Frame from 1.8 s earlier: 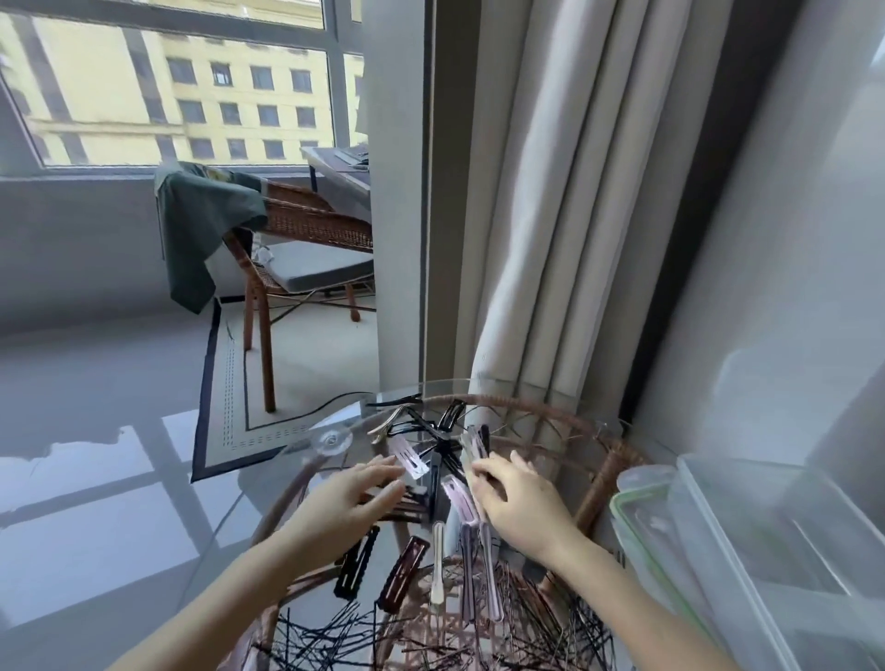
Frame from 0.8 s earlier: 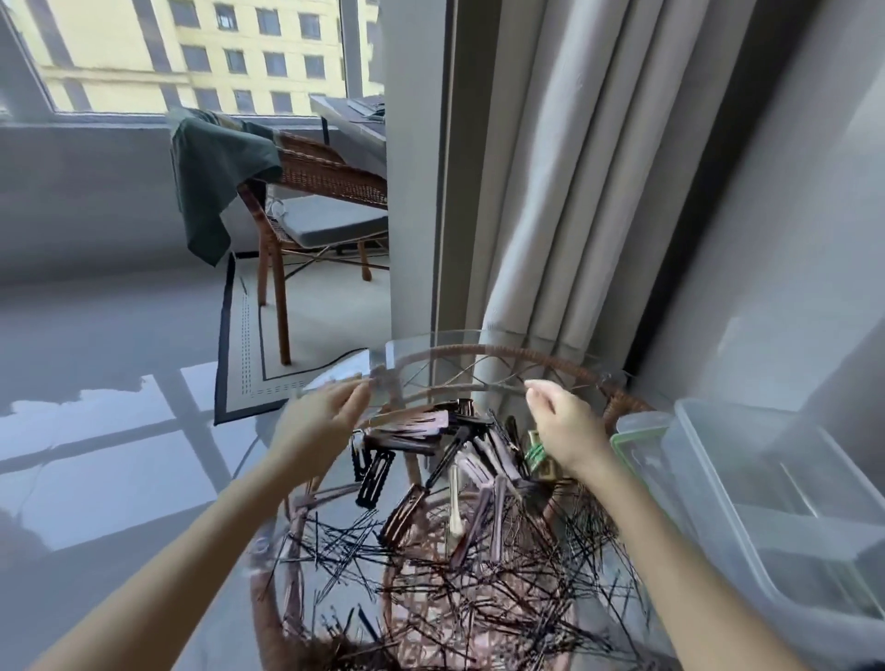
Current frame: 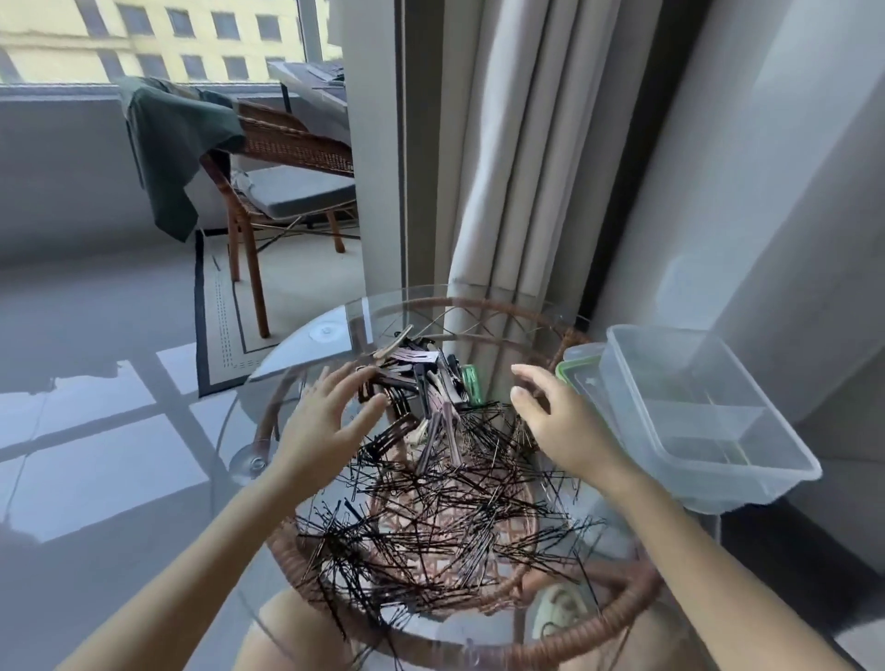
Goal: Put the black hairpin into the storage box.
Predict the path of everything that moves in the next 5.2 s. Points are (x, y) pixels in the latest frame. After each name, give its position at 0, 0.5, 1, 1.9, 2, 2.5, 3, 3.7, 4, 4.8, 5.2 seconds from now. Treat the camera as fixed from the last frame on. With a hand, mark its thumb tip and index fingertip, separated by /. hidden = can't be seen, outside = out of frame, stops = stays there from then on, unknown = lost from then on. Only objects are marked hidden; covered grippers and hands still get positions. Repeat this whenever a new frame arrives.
clear plastic storage box: (702, 412) (702, 412) (702, 412) (702, 412) (702, 412) (702, 412) (695, 405) (642, 409) stops
pile of black hairpins: (436, 512) (458, 505) (469, 466) (457, 525) (457, 525) (445, 458) (466, 469) (445, 470) (440, 464) (448, 468) (454, 468)
bunch of black hairpins: hidden hidden hidden hidden hidden hidden hidden hidden hidden (532, 405) (672, 415)
left hand: (391, 394)/(379, 361) (447, 650)/(441, 502) (477, 515)/(453, 438) (437, 657)/(436, 493) (456, 654)/(447, 488) (471, 511)/(435, 416) (504, 537)/(474, 421) (438, 534)/(408, 432) (438, 502)/(432, 435) (437, 498)/(424, 433) (430, 493)/(433, 452)
right hand: (511, 384)/(508, 357) (504, 583)/(539, 461) (522, 413)/(525, 385) (555, 654)/(549, 494) (543, 643)/(541, 482) (418, 481)/(452, 420) (640, 426)/(660, 415) (489, 527)/(521, 421) (450, 480)/(446, 430) (553, 399)/(544, 397) (688, 409)/(681, 406)

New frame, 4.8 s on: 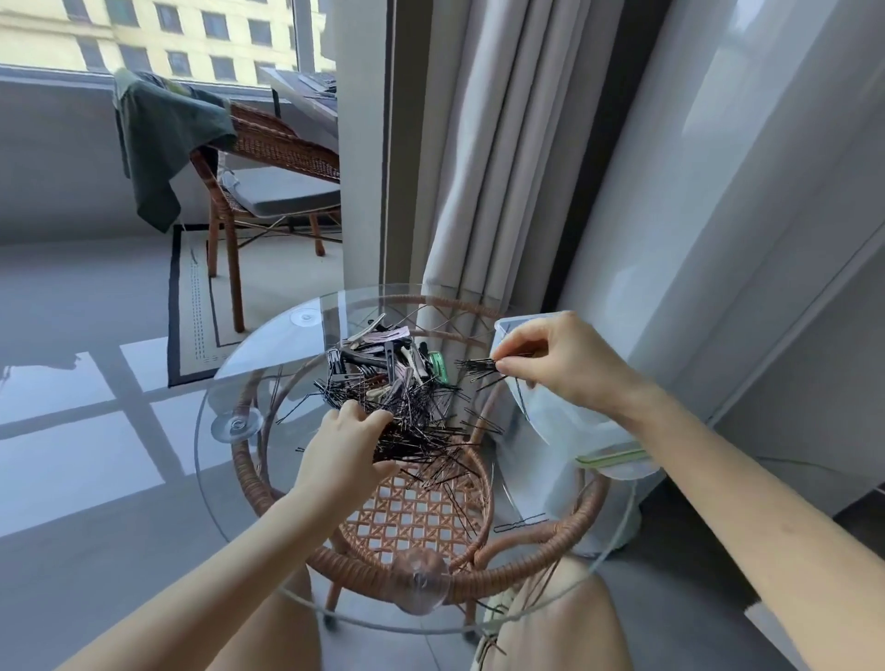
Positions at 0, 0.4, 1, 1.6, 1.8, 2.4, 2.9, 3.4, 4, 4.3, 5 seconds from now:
pile of black hairpins: (411, 429) (416, 431) (416, 430) (397, 441) (389, 440) (428, 443) (428, 443) (428, 443) (428, 443) (428, 443) (394, 433)
bunch of black hairpins: (480, 368) (596, 388) (585, 411) (585, 411) (585, 411) (585, 411) hidden hidden hidden hidden hidden
bunch of black hairpins: hidden hidden hidden hidden hidden (497, 364) (579, 405) hidden hidden hidden hidden
bunch of black hairpins: hidden hidden hidden hidden hidden hidden (431, 357) (620, 337) (588, 410) stops
left hand: (400, 456)/(391, 401) (393, 452)/(398, 419) (389, 456)/(400, 426) (369, 422)/(382, 414) (367, 406)/(377, 399) (370, 359)/(384, 354) (416, 355)/(429, 349) (599, 321)/(608, 315) (582, 381)/(594, 380) (428, 445)/(433, 382) (412, 496)/(385, 424)
right hand: (499, 366)/(491, 364) (610, 385)/(604, 382) (538, 481)/(529, 448) (409, 455)/(421, 406) (424, 433)/(426, 428) (499, 364)/(501, 368) (575, 409)/(572, 411) (646, 366)/(623, 363) (655, 367)/(634, 359) (499, 520)/(498, 434) (406, 443)/(401, 416)

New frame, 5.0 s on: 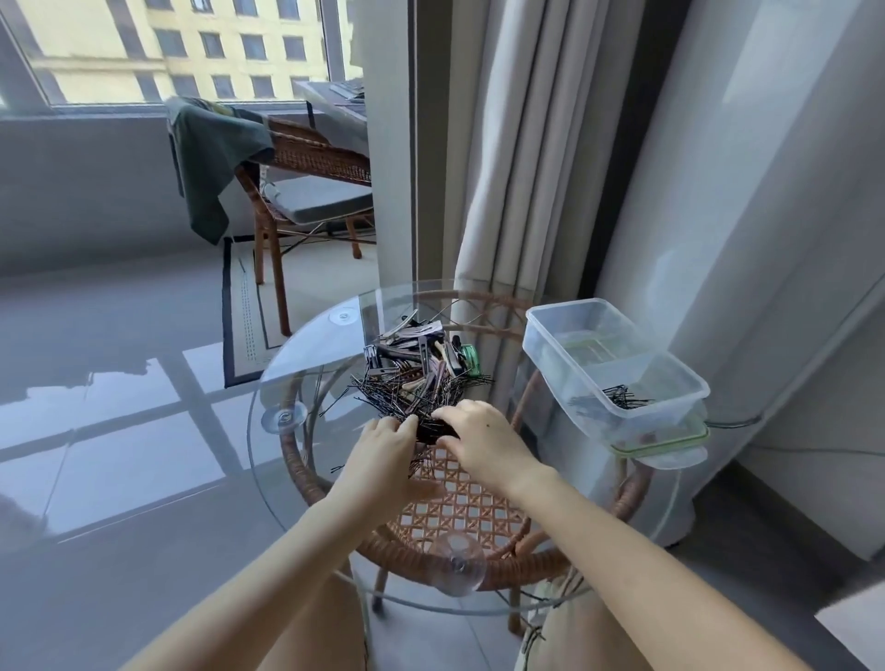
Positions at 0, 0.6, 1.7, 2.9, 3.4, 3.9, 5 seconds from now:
pile of black hairpins: (427, 423) (449, 425) (448, 418) (402, 382) (402, 382) (444, 432) (444, 441)
bunch of black hairpins: hidden (494, 398) (619, 392) hidden hidden hidden hidden
bunch of black hairpins: hidden hidden hidden (668, 366) (624, 390) stops
left hand: (446, 483)/(419, 414) (453, 454)/(442, 392) (472, 440)/(482, 440) (652, 363)/(651, 370) (615, 339)/(625, 347) (411, 507)/(369, 440) (418, 452)/(410, 423)
right hand: (439, 433)/(434, 407) (497, 399)/(492, 383) (627, 388)/(607, 373) (705, 374)/(693, 370) (670, 367)/(658, 360) (474, 472)/(524, 441) (480, 432)/(491, 439)

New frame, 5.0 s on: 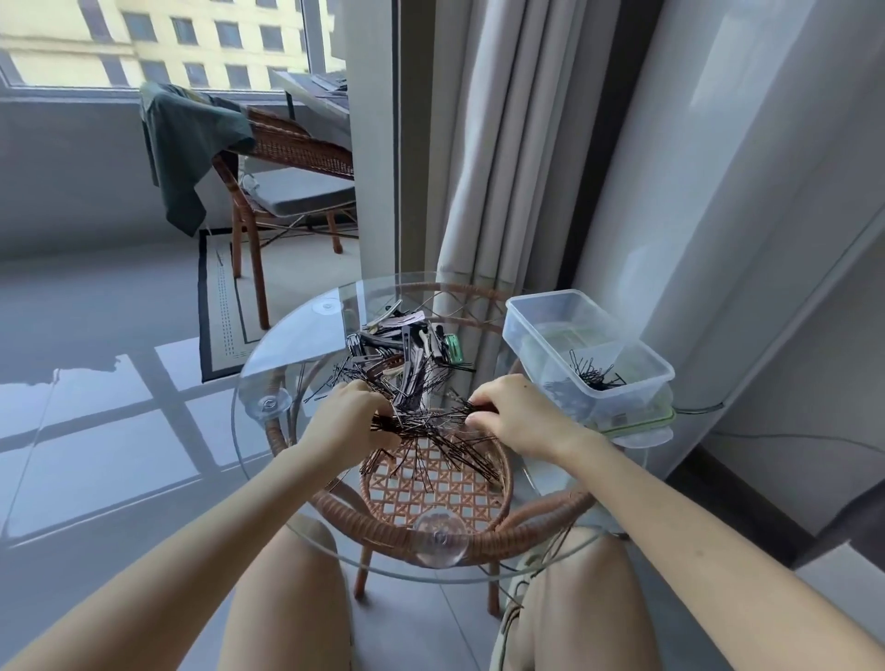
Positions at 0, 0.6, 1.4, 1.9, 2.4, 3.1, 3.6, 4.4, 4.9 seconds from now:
pile of black hairpins: (429, 423) (427, 425) (418, 418) (418, 418) (418, 418) (410, 419) (416, 441) (411, 436) (437, 439)
bunch of black hairpins: (467, 410) (586, 330) (598, 377) hidden hidden hidden hidden hidden hidden
bunch of black hairpins: (387, 422) (404, 419) (490, 332) (630, 351) (601, 377) (601, 377) (601, 377) (601, 377) hidden
left hand: (403, 435)/(395, 408) (399, 418)/(387, 417) (481, 337)/(469, 344) (616, 356)/(599, 344) (583, 320)/(580, 326) (412, 423)/(361, 373) (394, 417)/(383, 391) (399, 440)/(388, 431) (393, 429)/(388, 434)
right hand: (463, 414)/(473, 421) (595, 342)/(590, 343) (628, 352)/(609, 350) (674, 357)/(654, 351) (641, 357)/(622, 349) (436, 370)/(471, 353) (437, 442)/(450, 396) (435, 430)/(437, 429) (512, 356)/(507, 354)

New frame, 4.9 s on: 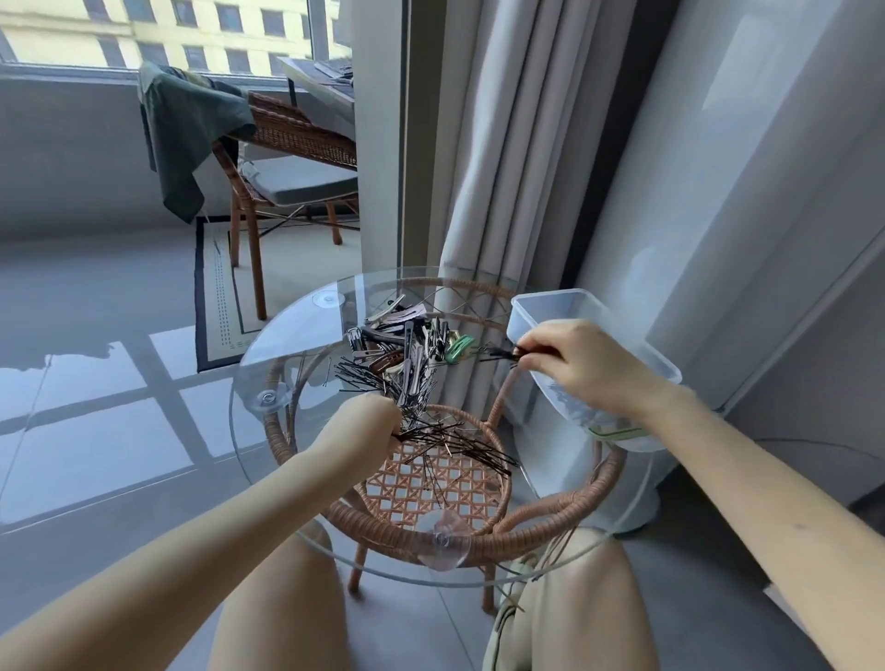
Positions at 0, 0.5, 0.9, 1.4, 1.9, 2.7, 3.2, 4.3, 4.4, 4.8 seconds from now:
pile of black hairpins: (440, 440) (440, 440) (440, 440) (440, 440) (440, 440) (427, 431) (411, 418) (462, 456) (463, 456) (454, 434)
bunch of black hairpins: (503, 354) (604, 378) (607, 381) hidden hidden hidden hidden hidden hidden hidden
bunch of black hairpins: hidden hidden (430, 374) (641, 345) (610, 379) (610, 379) (610, 379) hidden hidden hidden
left hand: (395, 426)/(389, 432) (387, 425)/(376, 439) (435, 373)/(418, 389) (627, 346)/(612, 345) (494, 358)/(479, 359) (398, 448)/(405, 430) (404, 445)/(400, 390) (479, 483)/(496, 434) (478, 466)/(489, 439) (451, 414)/(464, 417)
right hand: (519, 356)/(514, 353) (611, 374)/(607, 375) (618, 352)/(604, 347) (662, 354)/(645, 350) (559, 468)/(554, 422) (416, 452)/(450, 423) (453, 420)/(440, 418) (637, 365)/(640, 370) (617, 372)/(621, 375) (569, 342)/(563, 346)

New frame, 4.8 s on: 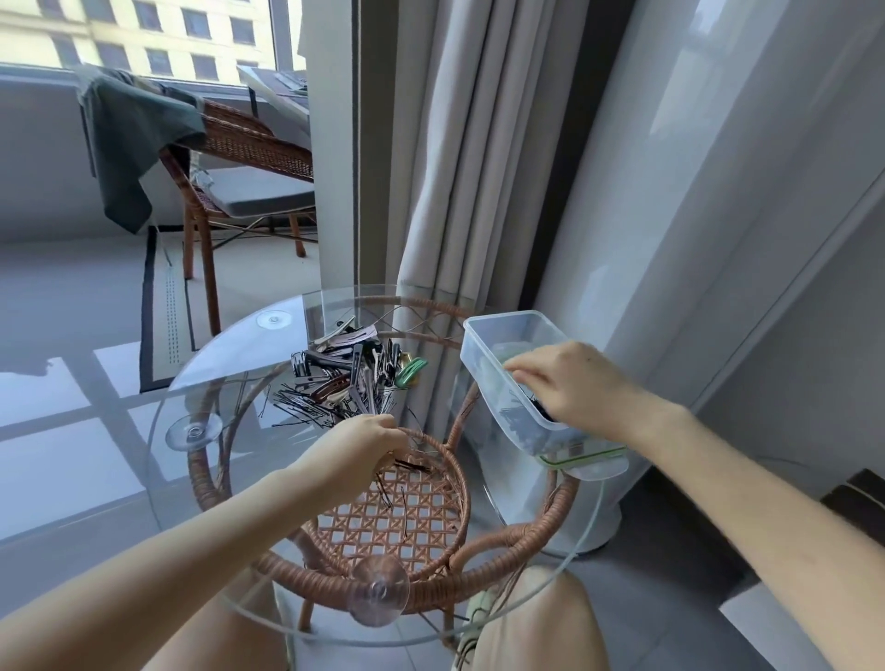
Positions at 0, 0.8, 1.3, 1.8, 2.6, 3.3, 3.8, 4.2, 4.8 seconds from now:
pile of black hairpins: (401, 466) (382, 468) (379, 488) (385, 478) (390, 473) (426, 502) (416, 495) (412, 484) hidden
bunch of black hairpins: hidden hidden hidden hidden (397, 445) (542, 372) (554, 404) hidden hidden
left hand: (397, 445)/(412, 447) (365, 456)/(358, 410) (366, 482)/(372, 453) (378, 480)/(382, 436) (342, 462)/(352, 438) (448, 544)/(431, 455) (390, 464)/(396, 474) (389, 462)/(400, 468) (360, 497)/(373, 464)
right hand: (515, 369)/(511, 372) (406, 425)/(401, 394) (396, 483)/(382, 435) (349, 506)/(404, 470) (410, 451)/(418, 456) (559, 377)/(555, 375) (544, 375)/(537, 371) (401, 495)/(416, 473) (452, 441)/(460, 452)

